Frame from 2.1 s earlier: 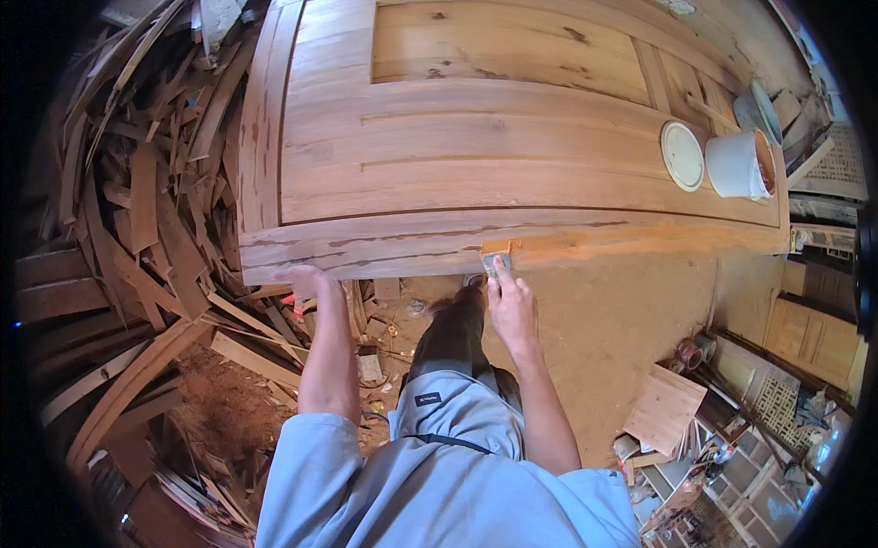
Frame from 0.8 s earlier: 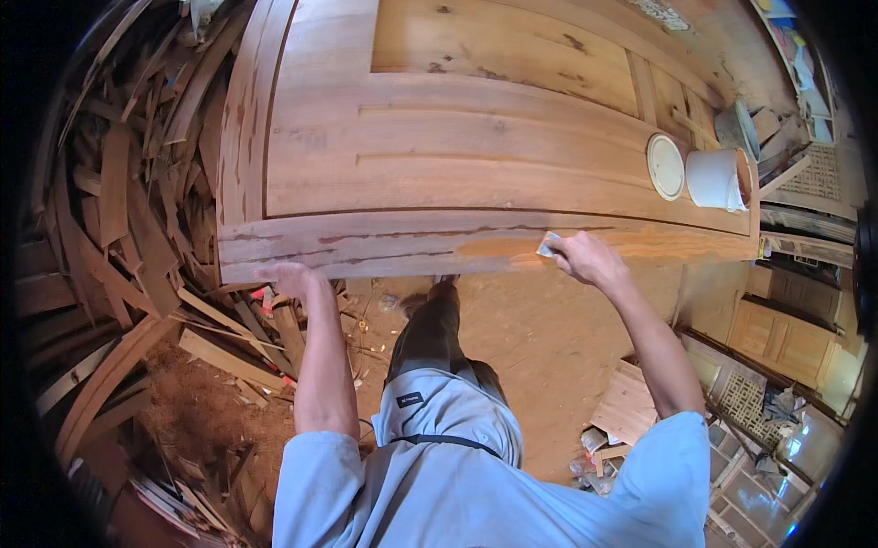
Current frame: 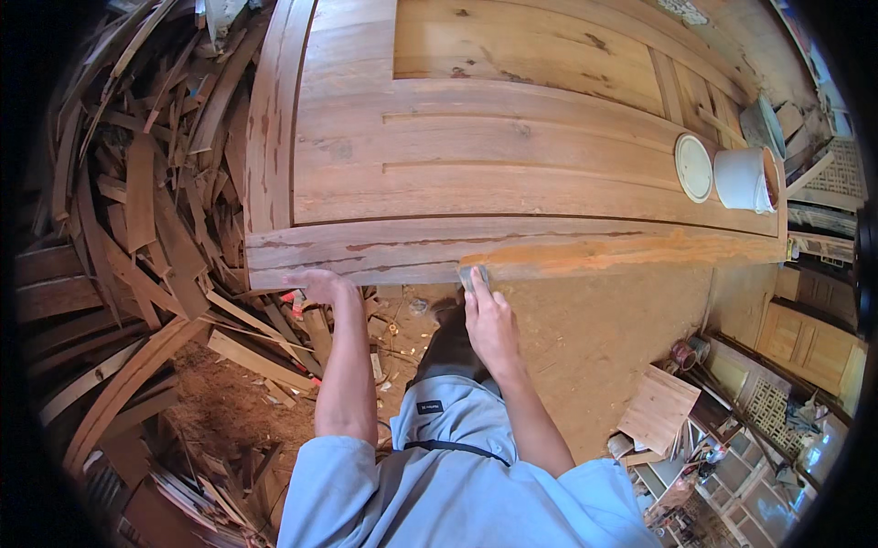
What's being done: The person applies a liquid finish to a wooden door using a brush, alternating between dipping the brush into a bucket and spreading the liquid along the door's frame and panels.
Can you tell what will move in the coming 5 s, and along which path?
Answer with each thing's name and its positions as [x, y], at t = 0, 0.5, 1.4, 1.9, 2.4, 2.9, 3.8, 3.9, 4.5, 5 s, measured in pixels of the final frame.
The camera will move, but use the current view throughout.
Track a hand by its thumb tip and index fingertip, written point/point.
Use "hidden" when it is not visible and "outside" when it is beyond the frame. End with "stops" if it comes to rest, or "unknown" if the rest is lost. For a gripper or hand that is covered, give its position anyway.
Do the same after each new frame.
metal putty knife: [477, 288] [457, 286] [429, 281] [453, 269] [473, 295] [422, 289] [381, 293] [379, 295] [454, 270] [385, 289]
right hand: [471, 296]/[476, 268] [447, 298]/[455, 270] [421, 293]/[428, 266] [456, 285]/[442, 263] [467, 293]/[469, 266] [413, 299]/[423, 270] [373, 304]/[380, 276] [371, 307]/[378, 279] [453, 285]/[449, 265] [378, 301]/[384, 272]

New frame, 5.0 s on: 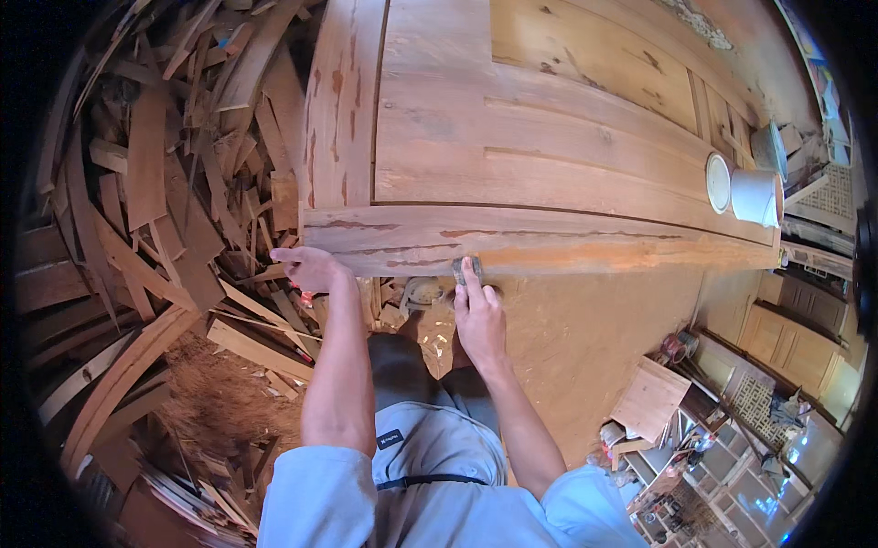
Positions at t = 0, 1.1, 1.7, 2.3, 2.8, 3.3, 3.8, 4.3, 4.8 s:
metal putty knife: [469, 279] [523, 278] [550, 276] [568, 280] [587, 272] [472, 263] [591, 256] [655, 295] [660, 335]
left hand: [269, 252]/[305, 257] [265, 250]/[298, 259] [264, 250]/[293, 260] [266, 251]/[290, 261] [265, 251]/[291, 261] [264, 247]/[300, 255] [263, 251]/[293, 261] [259, 248]/[292, 265] [249, 245]/[282, 266]
right hand: [461, 292]/[468, 261] [516, 286]/[522, 259] [544, 282]/[550, 255] [565, 280]/[571, 255] [582, 279]/[587, 258] [483, 282]/[464, 255] [598, 271]/[581, 253] [659, 277]/[648, 271] [671, 324]/[661, 326]

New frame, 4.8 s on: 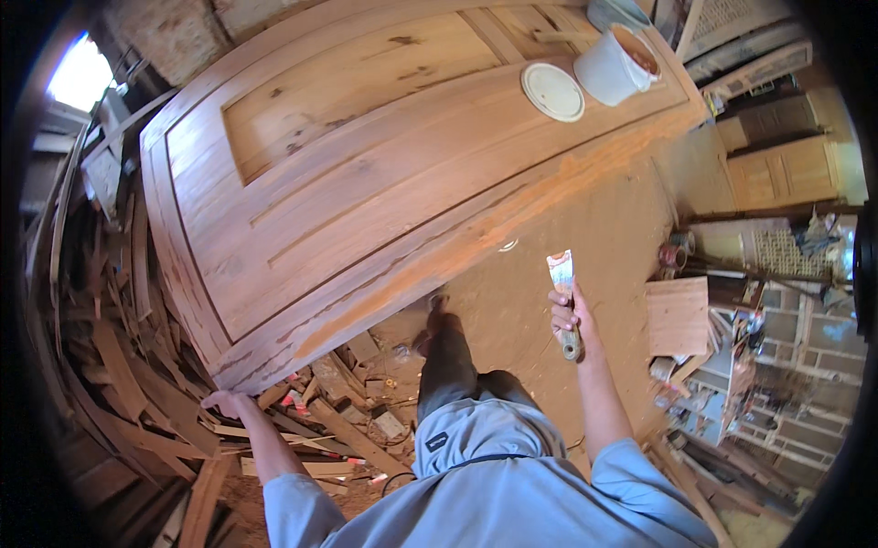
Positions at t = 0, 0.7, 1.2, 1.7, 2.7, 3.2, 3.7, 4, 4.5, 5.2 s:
metal putty knife: [565, 299] [543, 224] [524, 212] [516, 219] [506, 229] [503, 228] [526, 192] [565, 159] [617, 208] [651, 189]
left hand: [197, 404]/[232, 406] [316, 359]/[322, 324] [315, 351]/[321, 319] [315, 349]/[321, 316] [313, 348]/[320, 313] [314, 347]/[320, 311] [315, 347]/[321, 312] [315, 340]/[322, 305] [314, 359]/[329, 339] [483, 269]/[486, 268]
right hand: [573, 278]/[560, 288] [540, 228]/[540, 205] [525, 219]/[520, 199] [515, 229]/[510, 204] [501, 238]/[497, 214] [499, 239]/[493, 219] [529, 203]/[515, 196] [568, 162]/[563, 161] [619, 192]/[613, 204] [649, 188]/[646, 191]

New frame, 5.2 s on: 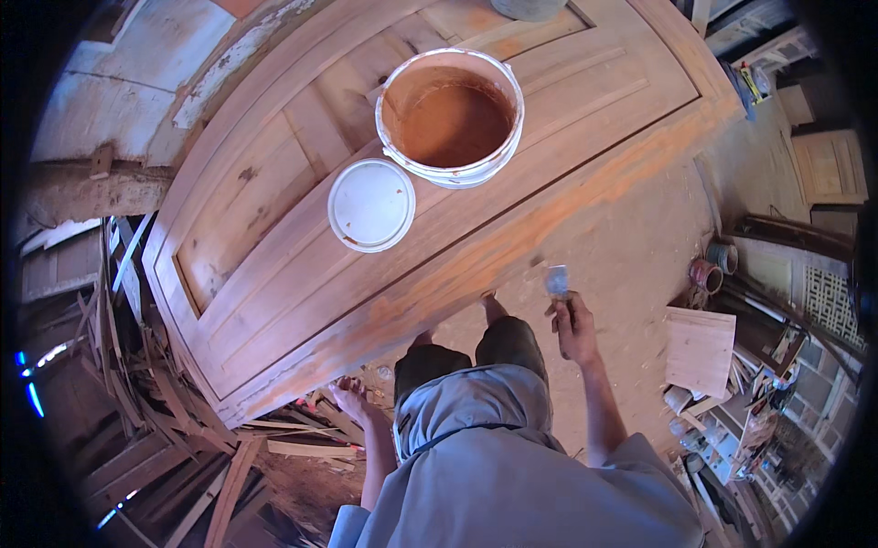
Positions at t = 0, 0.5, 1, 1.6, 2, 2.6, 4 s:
metal putty knife: [561, 301] [507, 290] [510, 124] [466, 94] [478, 118] [503, 120] [349, 357]
left hand: [328, 386]/[344, 378] [365, 410]/[380, 398] [336, 388]/[353, 371] [327, 389]/[338, 364] [341, 389]/[350, 367] [325, 391]/[341, 371] [249, 422]/[260, 401]
right hand: [552, 303]/[552, 303] [506, 288]/[518, 285] [535, 177]/[515, 131] [470, 105]/[474, 105] [489, 140]/[498, 145] [512, 127]/[514, 129] [350, 364]/[346, 343]

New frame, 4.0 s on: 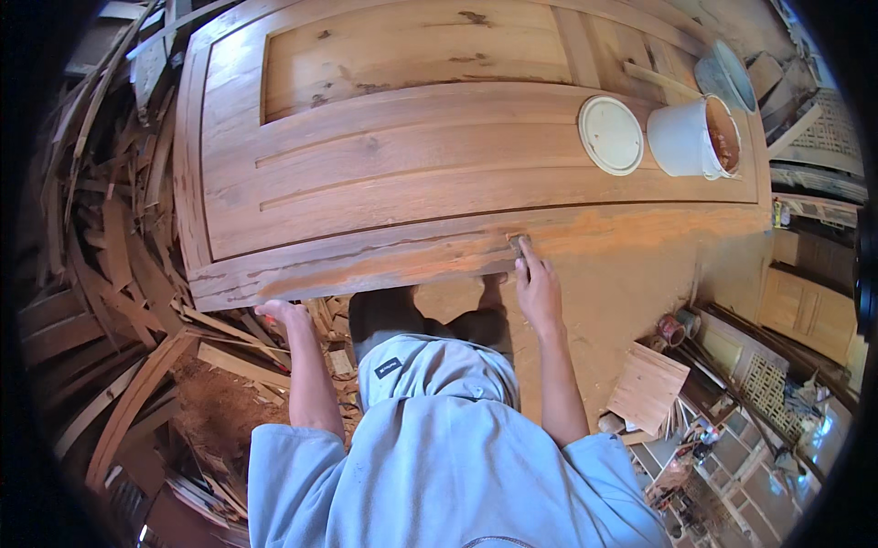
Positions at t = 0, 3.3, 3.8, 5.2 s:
metal putty knife: [521, 255] [566, 233] [449, 262] [417, 261]
right hand: [520, 263]/[524, 238] [560, 243]/[551, 229] [446, 269]/[451, 243] [407, 270]/[414, 244]

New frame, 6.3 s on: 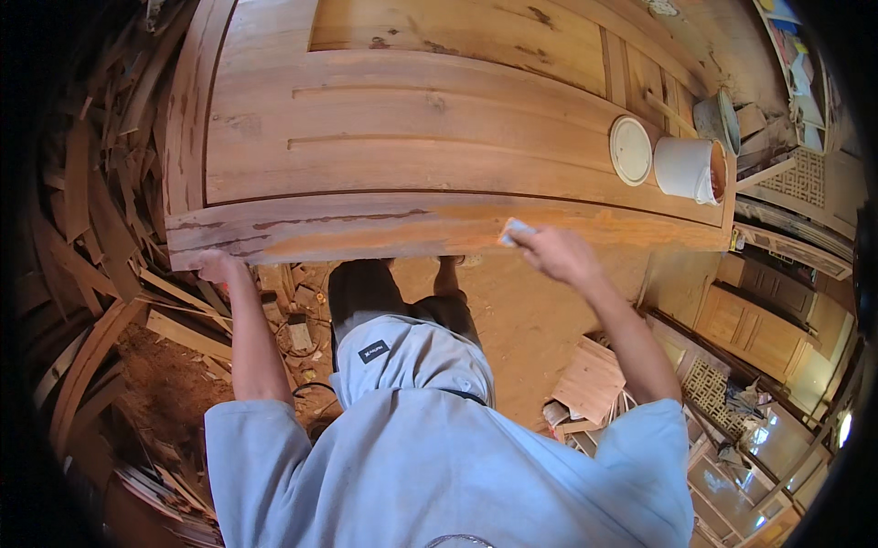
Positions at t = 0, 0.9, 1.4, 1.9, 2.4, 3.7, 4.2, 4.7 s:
metal putty knife: [523, 237] [471, 261] [436, 240] [414, 233] [396, 240] [429, 223] [405, 241] [386, 234]
left hand: [187, 265]/[208, 265] [167, 269]/[185, 259] [171, 262]/[185, 245] [170, 266]/[186, 252] unknown
right hand: [528, 251]/[516, 233] [464, 253]/[466, 229] [426, 248]/[434, 222] [404, 246]/[414, 218] [389, 250]/[397, 222] [426, 236]/[424, 219] [401, 249]/[407, 221] [381, 243]/[389, 216]

